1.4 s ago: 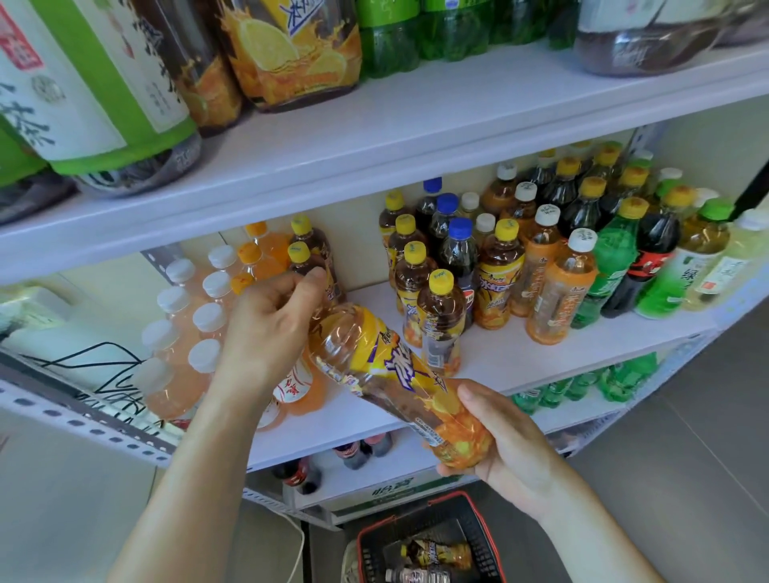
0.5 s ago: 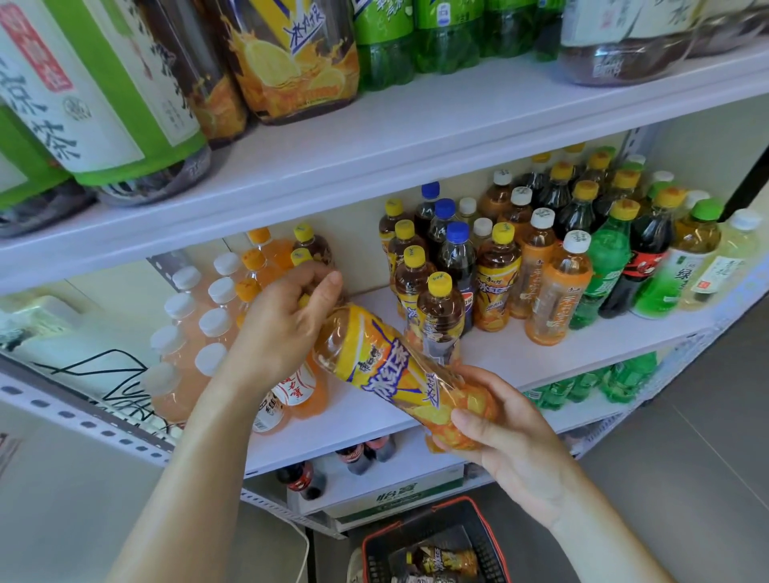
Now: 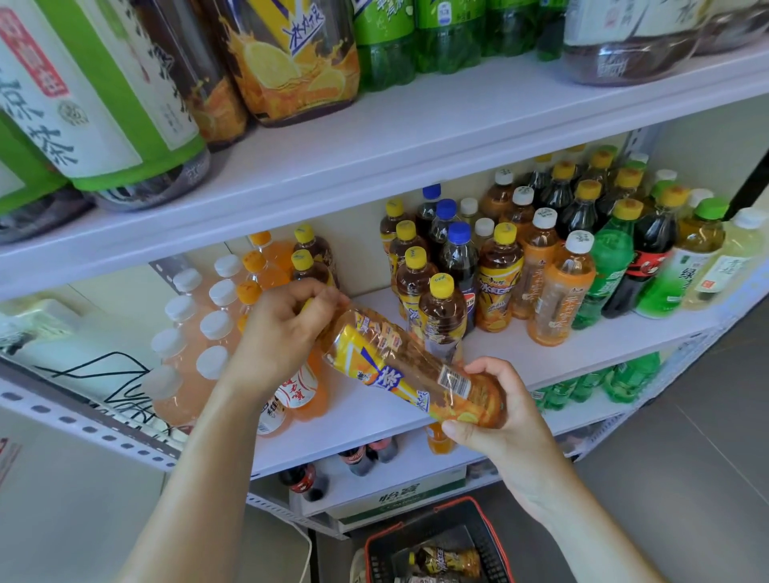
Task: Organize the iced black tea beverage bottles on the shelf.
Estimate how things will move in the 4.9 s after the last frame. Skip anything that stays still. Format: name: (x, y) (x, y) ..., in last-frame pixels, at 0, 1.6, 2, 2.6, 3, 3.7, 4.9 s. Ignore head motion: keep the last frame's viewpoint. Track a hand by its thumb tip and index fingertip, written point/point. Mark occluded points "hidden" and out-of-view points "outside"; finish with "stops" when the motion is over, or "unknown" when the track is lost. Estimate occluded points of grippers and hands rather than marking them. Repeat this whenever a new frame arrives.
iced black tea bottle with yellow cap: (402, 365) (360, 246) stops
iced black tea bottle with yellow cap: (309, 272) (309, 272) (336, 290) (354, 355) (374, 374) (370, 351) (367, 355)
left hand: (333, 287)/(348, 311) (346, 248)/(345, 223) (323, 271)/(323, 251) (306, 278)/(312, 292) (313, 299)/(329, 290) (316, 276)/(314, 284) (323, 291)/(319, 298)
right hand: (442, 430)/(460, 372) (432, 322)/(453, 282) (467, 334)/(480, 298) (417, 406)/(407, 380) (444, 366)/(398, 408) (458, 369)/(417, 386) (425, 400)/(425, 368)

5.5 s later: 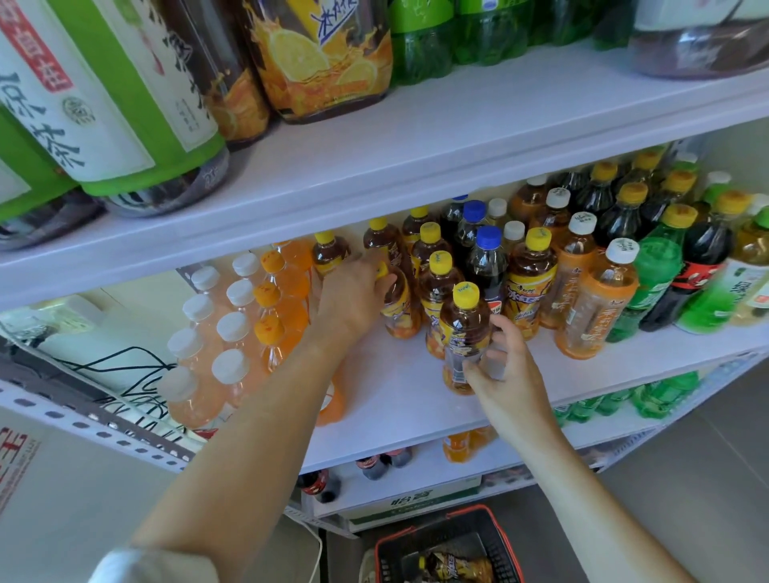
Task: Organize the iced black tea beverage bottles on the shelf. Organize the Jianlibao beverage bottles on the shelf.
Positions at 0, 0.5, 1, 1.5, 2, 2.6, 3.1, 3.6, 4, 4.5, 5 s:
iced black tea bottle with yellow cap: (330, 257) (341, 276) (351, 292) (360, 368) (367, 388) (369, 377) (370, 379) (374, 378) (384, 338) (403, 321) (392, 310)
right hand: (464, 361)/(485, 315) (477, 361)/(494, 313) (492, 401)/(485, 368) (413, 432)/(426, 369) (458, 380)/(406, 398) (459, 408)/(422, 410) (453, 417)/(431, 387) (465, 385)/(428, 422) (466, 384)/(478, 353) (454, 370)/(478, 336) (526, 253)/(537, 213)

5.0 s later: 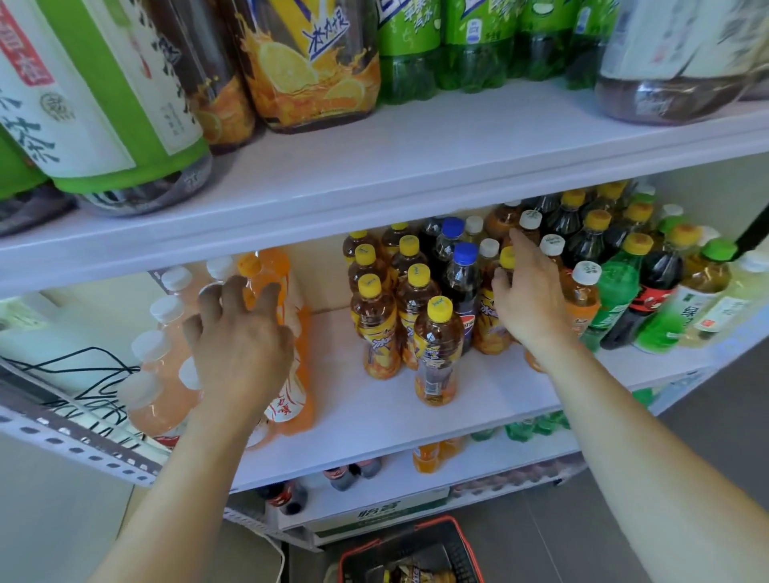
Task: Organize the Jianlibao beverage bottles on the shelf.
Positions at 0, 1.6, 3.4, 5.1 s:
iced black tea bottle with yellow cap: (494, 307) (378, 373) (385, 362) (385, 362)
orange Jianlibao soda bottle: (284, 387) (256, 416) (328, 404) (312, 279)
left hand: (269, 336)/(264, 294) (200, 334)/(207, 334) (287, 302)/(278, 328) unknown
right hand: (500, 270)/(511, 233) (343, 349)/(337, 333) (341, 475)/(374, 404) (396, 371)/(392, 325)

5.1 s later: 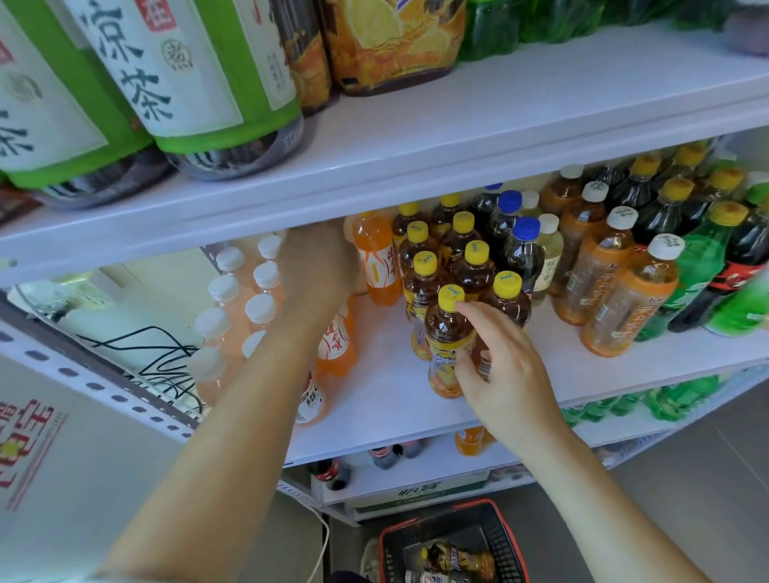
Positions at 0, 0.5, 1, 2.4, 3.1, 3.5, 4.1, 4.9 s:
orange Jianlibao soda bottle: (334, 331) (349, 343) (358, 392) (413, 404) (384, 388) (389, 389) (366, 297) (374, 276)
orange Jianlibao soda bottle: (289, 287) (289, 287) (289, 287) (289, 287) (289, 287) (289, 287) (289, 287) (308, 297)
right hand: (460, 349)/(456, 302) (429, 395)/(428, 368) (423, 412)/(389, 419) (410, 481)/(441, 404) (452, 453)/(434, 400) (420, 459)/(450, 390) (444, 377)/(453, 322) (444, 372)/(456, 325)

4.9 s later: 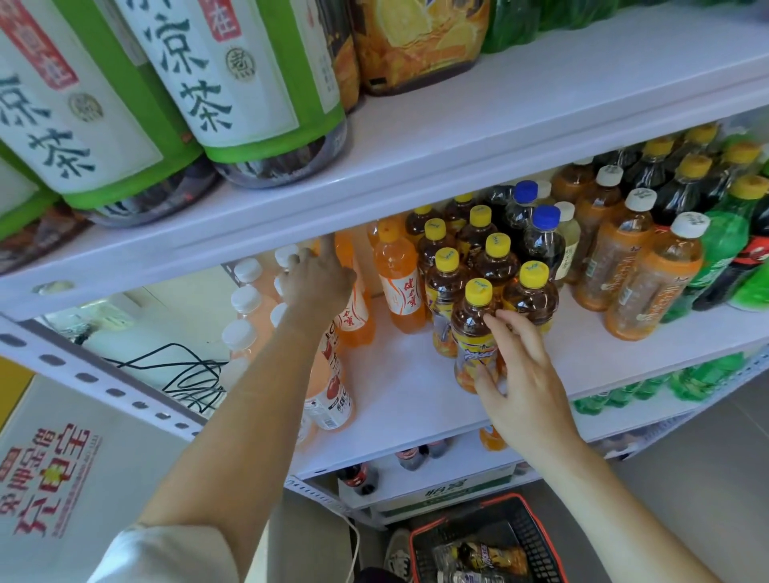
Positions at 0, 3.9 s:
orange Jianlibao soda bottle: (348, 301) (419, 408)
left hand: (343, 267)/(325, 240) (357, 303)/(359, 316)
right hand: (477, 367)/(485, 319) (446, 436)/(463, 371)

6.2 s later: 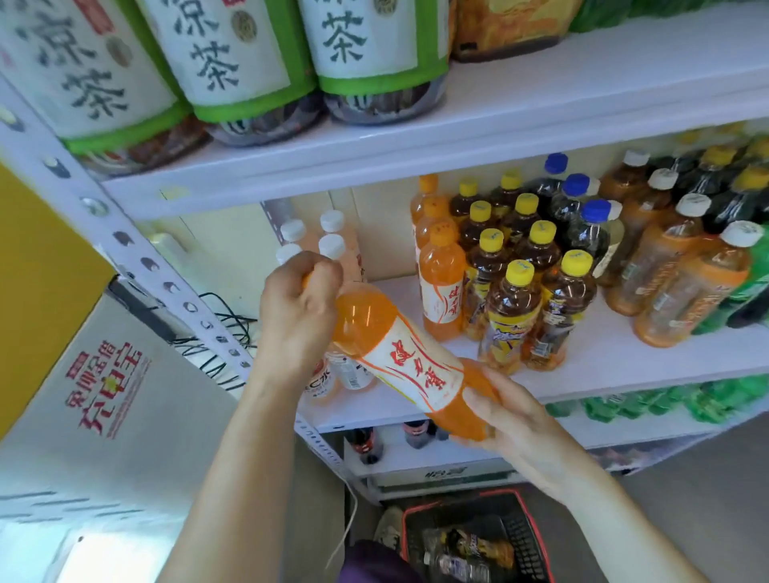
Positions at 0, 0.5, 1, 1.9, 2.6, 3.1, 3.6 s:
orange Jianlibao soda bottle: (402, 358) (438, 344) (452, 334) (473, 335) (445, 331) (463, 316) (463, 310)
left hand: (325, 269)/(338, 288) (335, 269)/(350, 276) (333, 247)/(351, 278) (368, 263)/(360, 308) (402, 244)/(388, 264) (480, 281)/(471, 263) (363, 297)/(356, 290)

